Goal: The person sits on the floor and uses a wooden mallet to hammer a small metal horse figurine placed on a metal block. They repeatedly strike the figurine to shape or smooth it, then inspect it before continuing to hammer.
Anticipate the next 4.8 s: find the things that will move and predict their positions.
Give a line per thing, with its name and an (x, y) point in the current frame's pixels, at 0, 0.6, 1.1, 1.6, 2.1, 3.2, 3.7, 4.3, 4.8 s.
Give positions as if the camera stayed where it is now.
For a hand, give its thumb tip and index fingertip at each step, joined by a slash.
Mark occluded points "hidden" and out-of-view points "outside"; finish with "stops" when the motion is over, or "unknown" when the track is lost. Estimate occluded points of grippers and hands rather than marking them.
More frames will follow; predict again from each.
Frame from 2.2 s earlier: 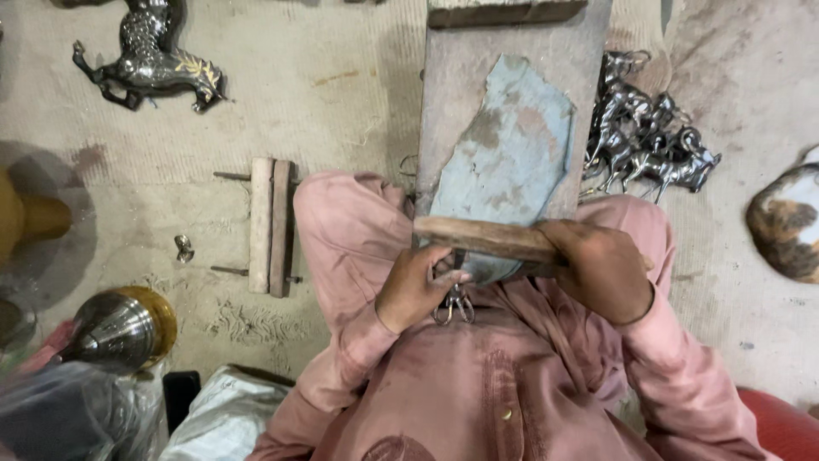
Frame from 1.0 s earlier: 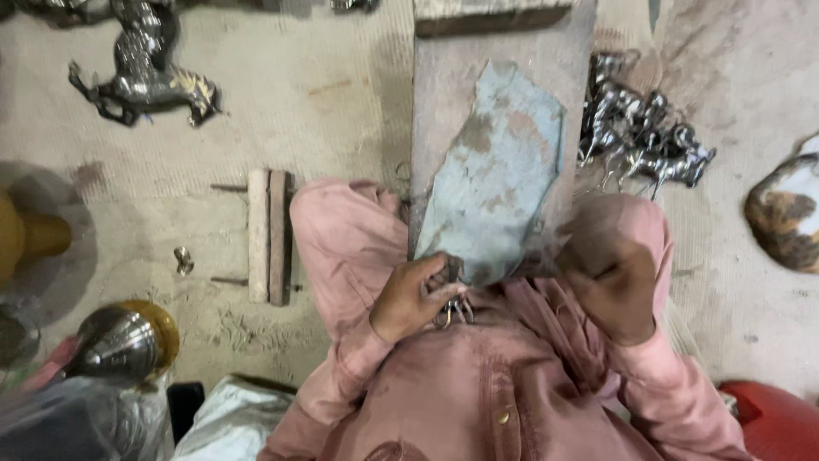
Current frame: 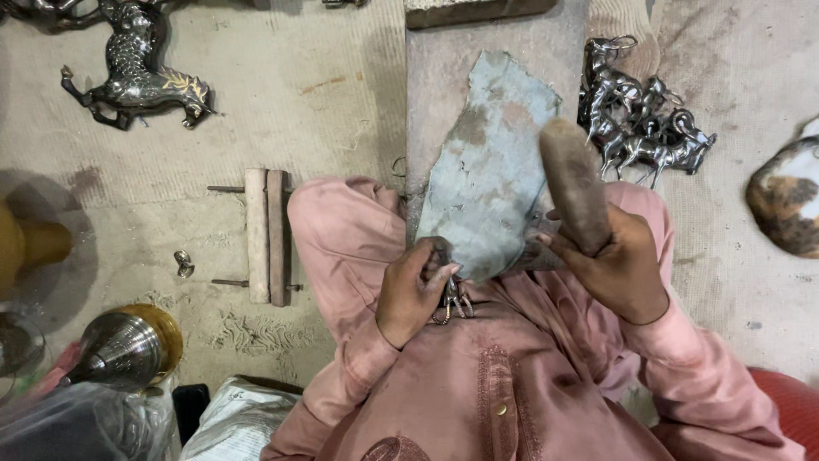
wooden stick mallet: (578, 199) (544, 219) (556, 220) (557, 216) (547, 225) (585, 219) (554, 240) (631, 243) (585, 227)
small dark metal chisel: (439, 255) (436, 257) (437, 256) (438, 255) (440, 255) (447, 258) (449, 262) (456, 269) (445, 251)
left hand: (457, 265)/(445, 244) (456, 266)/(441, 251) (455, 268)/(442, 250) (454, 268)/(446, 248) (454, 270)/(447, 248) (454, 274)/(454, 251) (456, 277)/(454, 255) (461, 287)/(454, 269) (458, 271)/(454, 245)
right hand: (553, 243)/(557, 218) (567, 232)/(565, 216) (577, 236)/(563, 216) (580, 233)/(572, 217) (576, 236)/(572, 220) (587, 242)/(579, 233) (586, 244)/(588, 241) (585, 257)/(592, 250) (573, 259)/(586, 249)

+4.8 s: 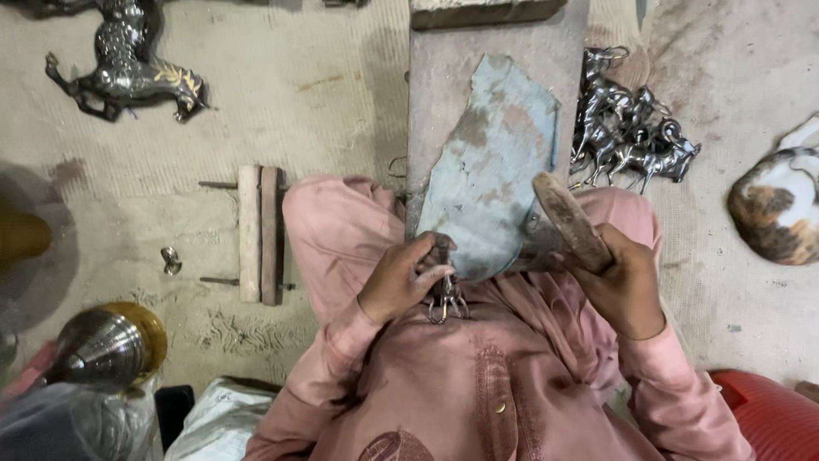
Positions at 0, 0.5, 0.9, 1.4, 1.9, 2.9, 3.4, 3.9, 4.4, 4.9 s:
wooden stick mallet: (578, 230) (615, 225) (550, 251) (548, 244) (545, 251) (608, 243) (614, 255) (527, 260) (522, 224) (517, 206)
small shiny metal animal figurine: (447, 296) (446, 297) (446, 297) (446, 296) (445, 296) (444, 298) (445, 297) (446, 296) (439, 286) (432, 310)
small dark metal chisel: (442, 251) (451, 256) (449, 258) (449, 255) (447, 260) (447, 266) (445, 266) (422, 274) (398, 282) (372, 292)
left hand: (454, 271)/(451, 246) (455, 274)/(459, 249) (457, 276)/(458, 252) (455, 275)/(456, 248) (453, 279)/(454, 252) (453, 283)/(450, 261) (453, 286)/(448, 261) (449, 282)/(443, 263) (458, 296)/(423, 260) (411, 313)/(388, 288)
right hand: (567, 261)/(580, 252) (573, 255)/(571, 233) (582, 263)/(574, 247) (584, 259)/(577, 243) (575, 255)/(570, 239) (575, 255)/(577, 243) (581, 251)/(586, 243) (559, 275)/(561, 257) (528, 268)/(540, 228) (467, 307)/(469, 268)

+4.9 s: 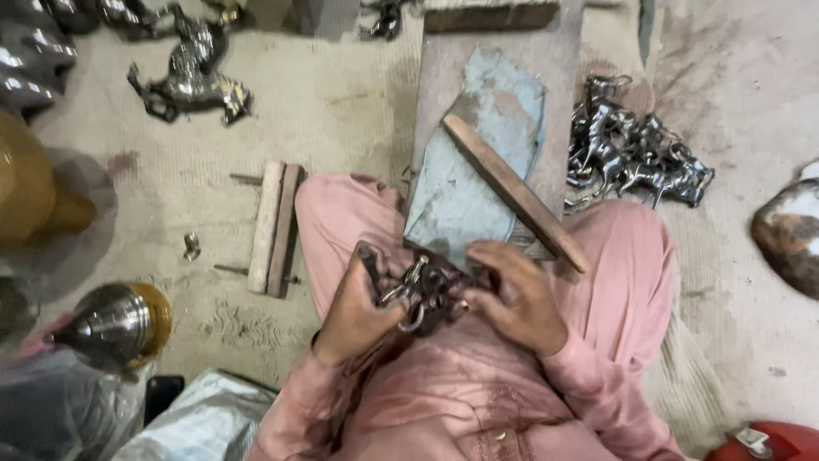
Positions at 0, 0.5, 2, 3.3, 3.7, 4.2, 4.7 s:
small shiny metal animal figurine: (429, 292) (465, 291) (439, 306) (455, 314) (470, 317) (468, 315) (473, 309)
small dark metal chisel: (371, 269) (402, 226) (413, 308) (430, 312) (442, 318) (442, 316) (438, 280)
left hand: (408, 296)/(387, 266) (420, 260)/(413, 227) (426, 320)/(416, 299) (464, 328)/(452, 315) (474, 343)/(465, 317) (470, 342)/(464, 324) (459, 276)/(458, 255)
right hand: (464, 293)/(467, 249) (482, 306)/(489, 267) (448, 317)/(449, 313) (470, 312)/(460, 293) (481, 331)/(477, 302) (479, 324)/(476, 298) (509, 315)/(507, 289)

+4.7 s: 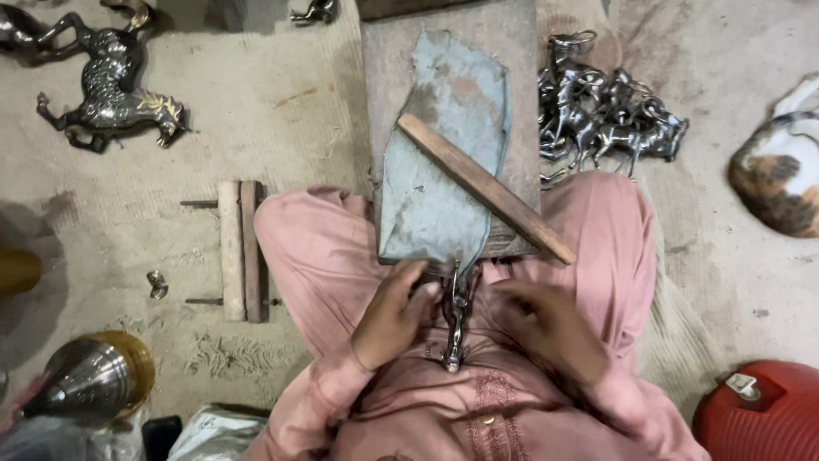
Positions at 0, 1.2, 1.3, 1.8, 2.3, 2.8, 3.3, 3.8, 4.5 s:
wooden stick mallet: (485, 188) (569, 242) (562, 255) (603, 238) (585, 250) (605, 241) (571, 255) (564, 264) (582, 255)
small dark metal chisel: (416, 289) (471, 267) (470, 267) (468, 268) (466, 271) (468, 273) (465, 276) stops
left hand: (437, 282)/(433, 260) (474, 294)/(475, 267) (473, 295)/(470, 268) (473, 298)/(473, 268) (474, 302)/(468, 269) (471, 303)/(468, 258) (472, 305)/(473, 263) (471, 307)/(473, 265) (467, 311)/(461, 263)
right hand: (495, 306)/(490, 279) (577, 275)/(570, 231) (584, 280)/(568, 242) (595, 272)/(598, 241) (600, 281)/(587, 254) (599, 271)/(611, 240) (602, 282)/(589, 248) (592, 281)/(580, 249) (597, 276)/(593, 235)

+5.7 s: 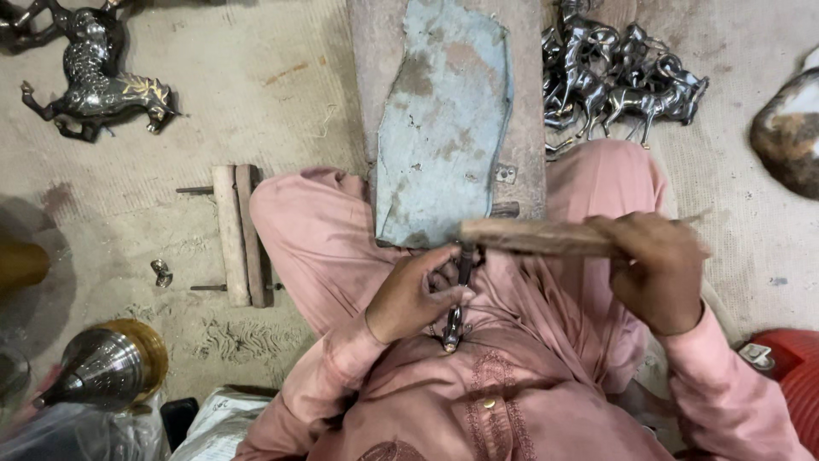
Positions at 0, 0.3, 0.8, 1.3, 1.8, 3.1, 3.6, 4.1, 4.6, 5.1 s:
wooden stick mallet: (578, 239) (580, 239) (597, 234) (666, 225) (592, 248) (685, 222) (697, 276) stops
small shiny metal animal figurine: (454, 305) (456, 304) (456, 307) (457, 304) (457, 306) (457, 290) (459, 274) (452, 205) (444, 141) (455, 116)
small dark metal chisel: (466, 266) (466, 269) (467, 278) (465, 278) (465, 279) (426, 291) (364, 258) (366, 150) (396, 68) (427, 66)
left hand: (470, 297)/(464, 249) (469, 300)/(467, 254) (467, 306)/(458, 261) (467, 310)/(466, 269) (469, 314)/(472, 278) (450, 317)/(437, 265) (398, 286)/(385, 259) (373, 159)/(393, 162) (378, 68)/(412, 98) (437, 75)/(447, 57)
right hand: (610, 252)/(595, 224) (612, 253)/(595, 220) (601, 249)/(615, 232) (614, 240)/(624, 227) (629, 256)/(611, 229) (660, 244)/(685, 237) (549, 272)/(598, 238) (505, 212)/(499, 170) (457, 182)/(477, 141) (435, 171)/(475, 148)

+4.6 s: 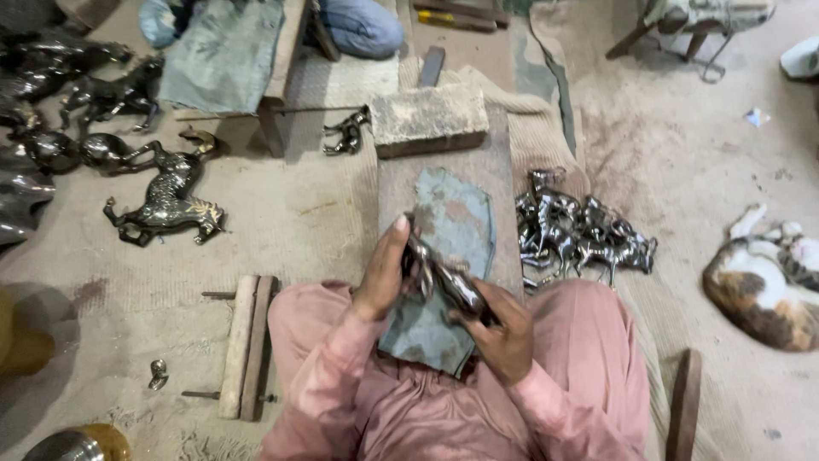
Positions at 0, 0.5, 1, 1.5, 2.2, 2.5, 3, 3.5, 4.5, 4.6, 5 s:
wooden stick mallet: (685, 416) (685, 416) (685, 416) (685, 416) (685, 416) (685, 416) (685, 416) (678, 414) (584, 406) (605, 392) (584, 401)
small shiny metal animal figurine: (443, 278) (452, 259) (454, 254) (462, 300) (454, 424) stops
small dark metal chisel: (409, 223) (432, 222) (420, 287) (437, 302) (435, 419) (435, 424) (408, 407) (448, 417) (468, 435) stops
left hand: (397, 223)/(420, 244) (440, 229)/(448, 218) (427, 296)/(423, 275) (441, 318)/(441, 305) (441, 438)/(441, 409) (445, 438)/(445, 417) (436, 434)/(433, 410) (461, 453)/(454, 412) outside/(472, 416) (466, 459)/(475, 412) outside/(475, 416)
right hand: (452, 311)/(469, 280) (434, 301)/(467, 285) (451, 319)/(480, 278) (456, 374)/(465, 321) outside/(449, 427) outside/(449, 430) (610, 380)/(607, 360) (655, 409)/(686, 401) (609, 426)/(581, 374) (605, 408)/(605, 397) (602, 411)/(572, 378)

